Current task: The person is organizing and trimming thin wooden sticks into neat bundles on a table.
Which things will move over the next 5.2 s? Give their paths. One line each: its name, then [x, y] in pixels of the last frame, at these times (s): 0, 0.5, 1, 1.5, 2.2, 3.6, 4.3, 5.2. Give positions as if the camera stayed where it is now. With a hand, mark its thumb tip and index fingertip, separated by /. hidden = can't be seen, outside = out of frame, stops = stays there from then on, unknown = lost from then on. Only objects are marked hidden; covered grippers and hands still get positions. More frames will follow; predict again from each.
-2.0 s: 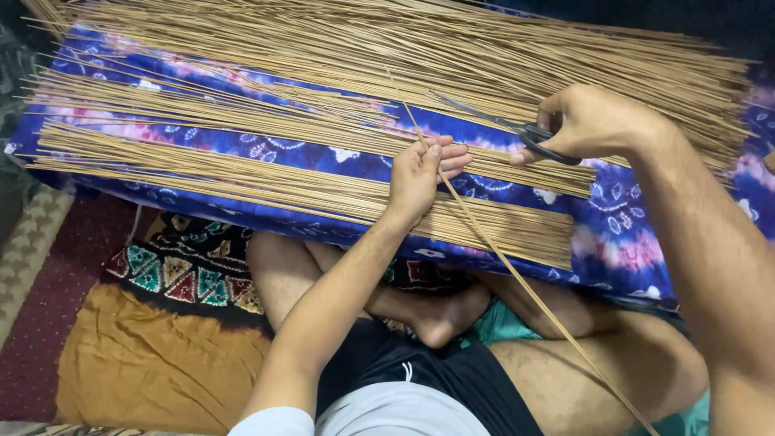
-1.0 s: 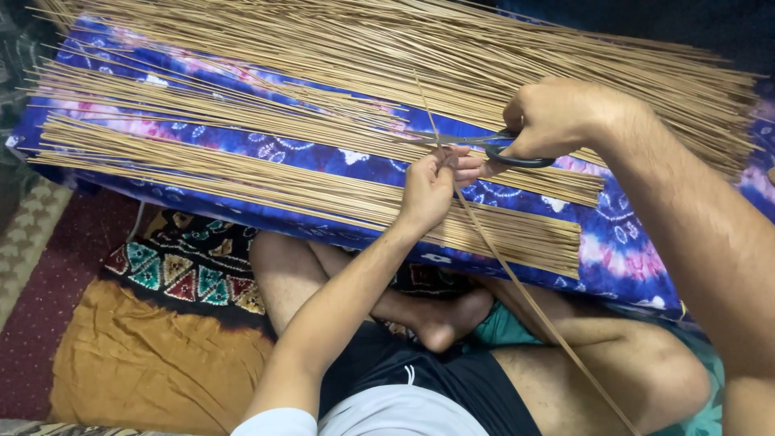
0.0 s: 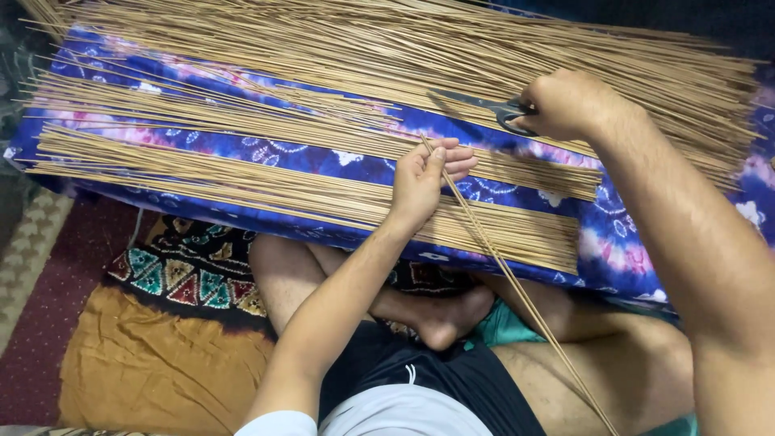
thin wooden stick: [515, 280] [513, 264] [558, 233] [560, 239] [493, 210] [333, 174] [333, 175] hidden
left hand: [442, 151]/[454, 145] [415, 134]/[430, 124] [349, 112]/[357, 97] [474, 207]/[466, 207] [473, 208]/[470, 208] [433, 199]/[433, 201] [435, 208]/[439, 194] [439, 221]/[439, 193]
right hand: [521, 126]/[536, 120] [465, 175]/[458, 190] [513, 212]/[507, 227] [490, 213]/[491, 219] [501, 220]/[500, 223] [578, 230]/[581, 220] [570, 237]/[575, 224] [537, 266]/[582, 221]

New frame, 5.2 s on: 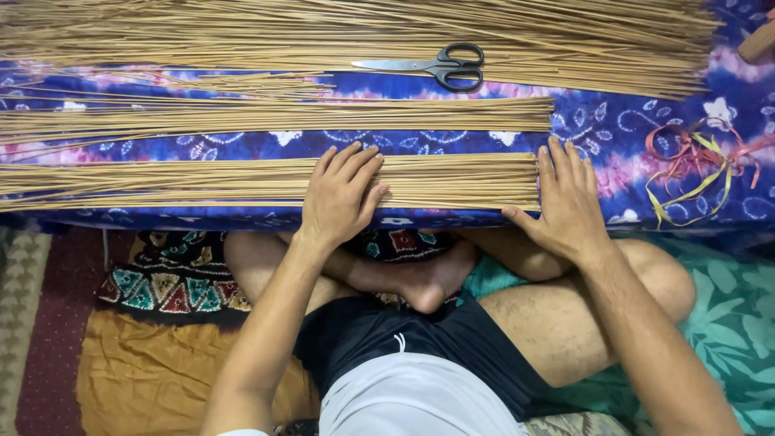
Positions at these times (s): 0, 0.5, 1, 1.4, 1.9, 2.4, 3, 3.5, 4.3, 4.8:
thin wooden stick: hidden hidden hidden hidden hidden [224, 81] [280, 130] [226, 128] [230, 145] [232, 152]
left hand: [388, 186]/[382, 157] [343, 94]/[343, 84] [351, 24]/[353, 17] [357, 18]/[352, 16] [363, 40]/[360, 9] [299, 72]/[305, 78] [386, 125]/[392, 132] [399, 129]/[399, 137] [383, 155]/[378, 148] [381, 165]/[381, 152]
right hand: [503, 209]/[544, 152] [466, 111]/[473, 82] [431, 55]/[433, 45] [434, 56]/[436, 48] [434, 42]/[429, 14] [504, 84]/[501, 77] [465, 136]/[462, 130] [454, 146]/[450, 139] [518, 149]/[516, 144] [515, 151]/[515, 146]

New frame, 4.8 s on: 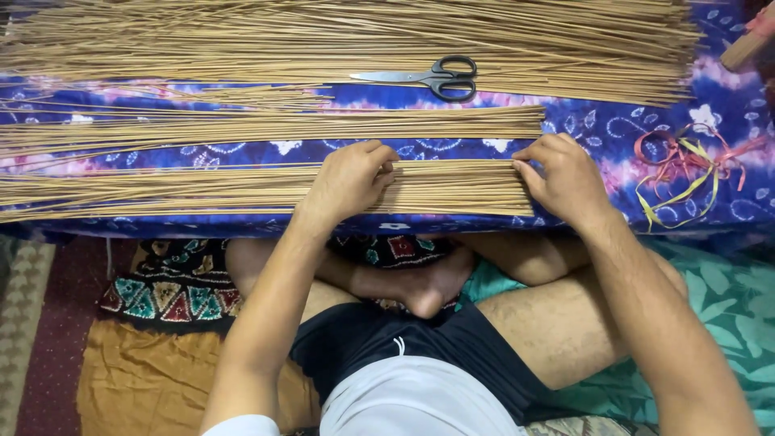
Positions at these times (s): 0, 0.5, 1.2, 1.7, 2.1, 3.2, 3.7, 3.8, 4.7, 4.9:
thin wooden stick: [242, 168] [247, 170] [258, 184] [256, 184] [270, 175] [435, 166] [467, 183] [461, 177] [480, 211] [464, 210]
left hand: [389, 180]/[388, 167] [387, 173]/[387, 165] [395, 172]/[398, 176] [391, 169]/[394, 176] [423, 180]/[422, 184] [373, 160]/[368, 162] [397, 171]/[390, 169] [376, 165]/[368, 165] [389, 135]/[393, 114] [389, 129]/[398, 110]
right hand: [520, 166]/[520, 161] [517, 168]/[514, 164] [527, 153]/[548, 123] [521, 157]/[567, 111] [457, 184]/[453, 179] [508, 177]/[506, 176] [495, 195]/[486, 193] [519, 194]/[511, 192] [470, 190]/[438, 174] [463, 198]/[431, 181]

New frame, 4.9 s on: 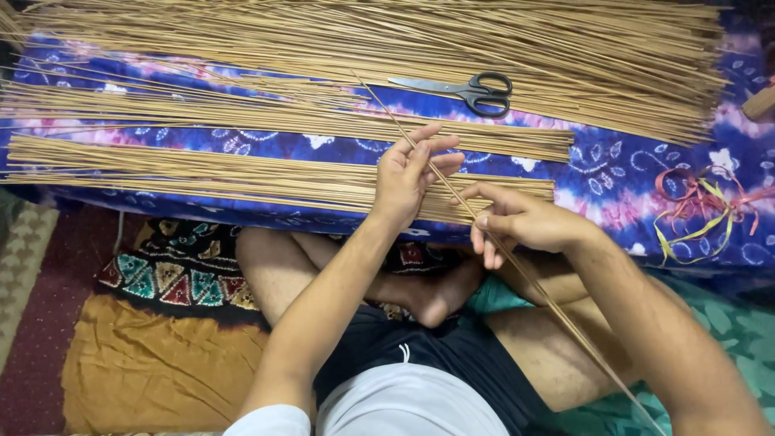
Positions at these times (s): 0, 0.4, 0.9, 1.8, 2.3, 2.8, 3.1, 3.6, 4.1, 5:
black-handled scissors: [458, 90] [460, 91] [473, 86] [436, 125] [437, 121] [479, 88] [469, 100] stops
thin wooden stick: [487, 230] [476, 228] [470, 221] [476, 232] [496, 253] [496, 252] [498, 244] [512, 201] [530, 197] [369, 153]
left hand: [423, 142]/[433, 124] [409, 143]/[420, 132] [409, 143]/[420, 133] [417, 154]/[428, 134] [417, 146]/[428, 136] [415, 144]/[426, 133] [413, 133]/[423, 121] [314, 94]/[322, 78] [372, 116]/[324, 89] [377, 158]/[377, 158]
right hand: [488, 218]/[457, 198] [500, 105]/[502, 91] [500, 109]/[506, 97] [462, 142]/[489, 119] [455, 151]/[484, 120] [509, 108]/[511, 81] [501, 90]/[505, 84] [477, 185]/[471, 202] [483, 177]/[479, 184] [518, 184]/[515, 183]

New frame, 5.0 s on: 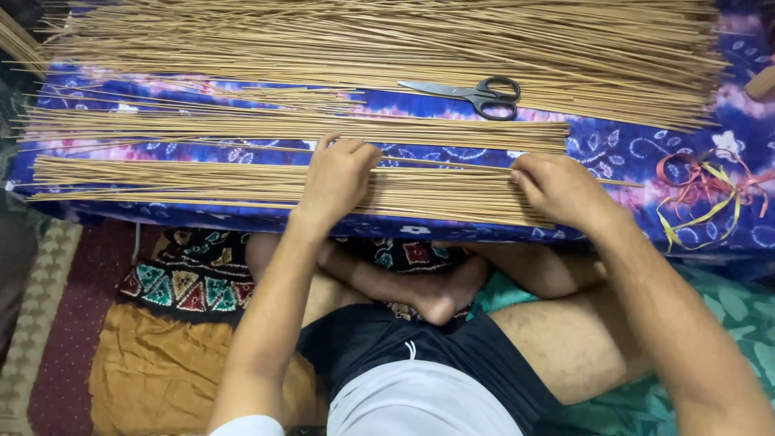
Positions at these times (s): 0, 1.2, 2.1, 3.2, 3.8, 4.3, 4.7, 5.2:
thin wooden stick: [369, 156] [297, 170] hidden hidden hidden hidden hidden hidden
thin wooden stick: hidden hidden hidden [295, 118] [274, 132] [266, 156] [267, 152] [291, 172]
left hand: [378, 161]/[378, 161] [402, 178]/[405, 181] [409, 187]/[412, 166] [401, 130]/[400, 122] [401, 127]/[407, 137] [393, 176]/[399, 164] [392, 170]/[400, 160] [396, 162]/[406, 167]
right hand: [520, 178]/[517, 177] [556, 193]/[549, 183] [530, 204]/[559, 167] [496, 131]/[494, 132] [549, 160]/[544, 152] [535, 177]/[532, 170] [534, 178]/[530, 172] [563, 146]/[582, 122]

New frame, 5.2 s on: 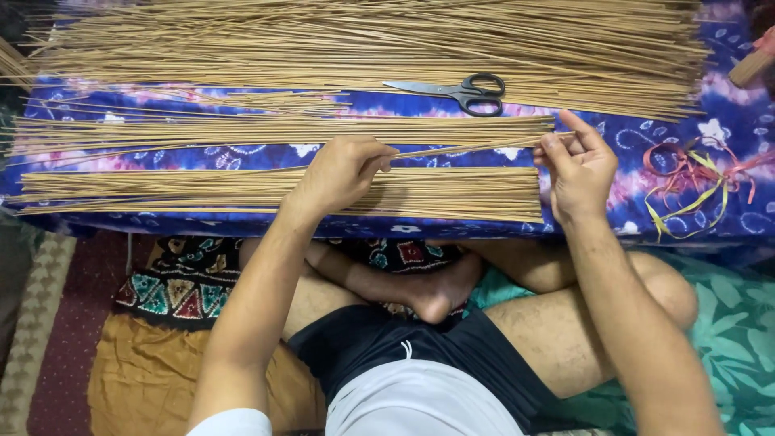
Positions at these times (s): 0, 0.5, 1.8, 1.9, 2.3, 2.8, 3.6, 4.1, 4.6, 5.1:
black-handled scissors: [452, 92] [452, 92] [452, 92] [452, 92] [452, 92] [452, 92] [452, 92] [452, 92] [458, 89] [423, 106]
thin wooden stick: [279, 173] [276, 170] [408, 168] [426, 166] [488, 194] [483, 187] [476, 215] [448, 205] [446, 204] [454, 208]
left hand: [382, 160]/[392, 164] [387, 160]/[393, 166] [415, 168]/[407, 172] [388, 163]/[379, 165] [436, 179]/[430, 168] [382, 159]/[381, 141] [412, 139]/[412, 113] [387, 130]/[396, 115] [386, 130]/[394, 117] [389, 125]/[395, 113]
right hand: [549, 137]/[567, 112] [543, 144]/[571, 111] [486, 185]/[478, 182] [508, 183]/[501, 182] [454, 199]/[445, 187] [517, 205]/[500, 197] [474, 203]/[447, 181] [489, 102]/[490, 90] [494, 111]/[500, 96] [442, 141]/[493, 116]

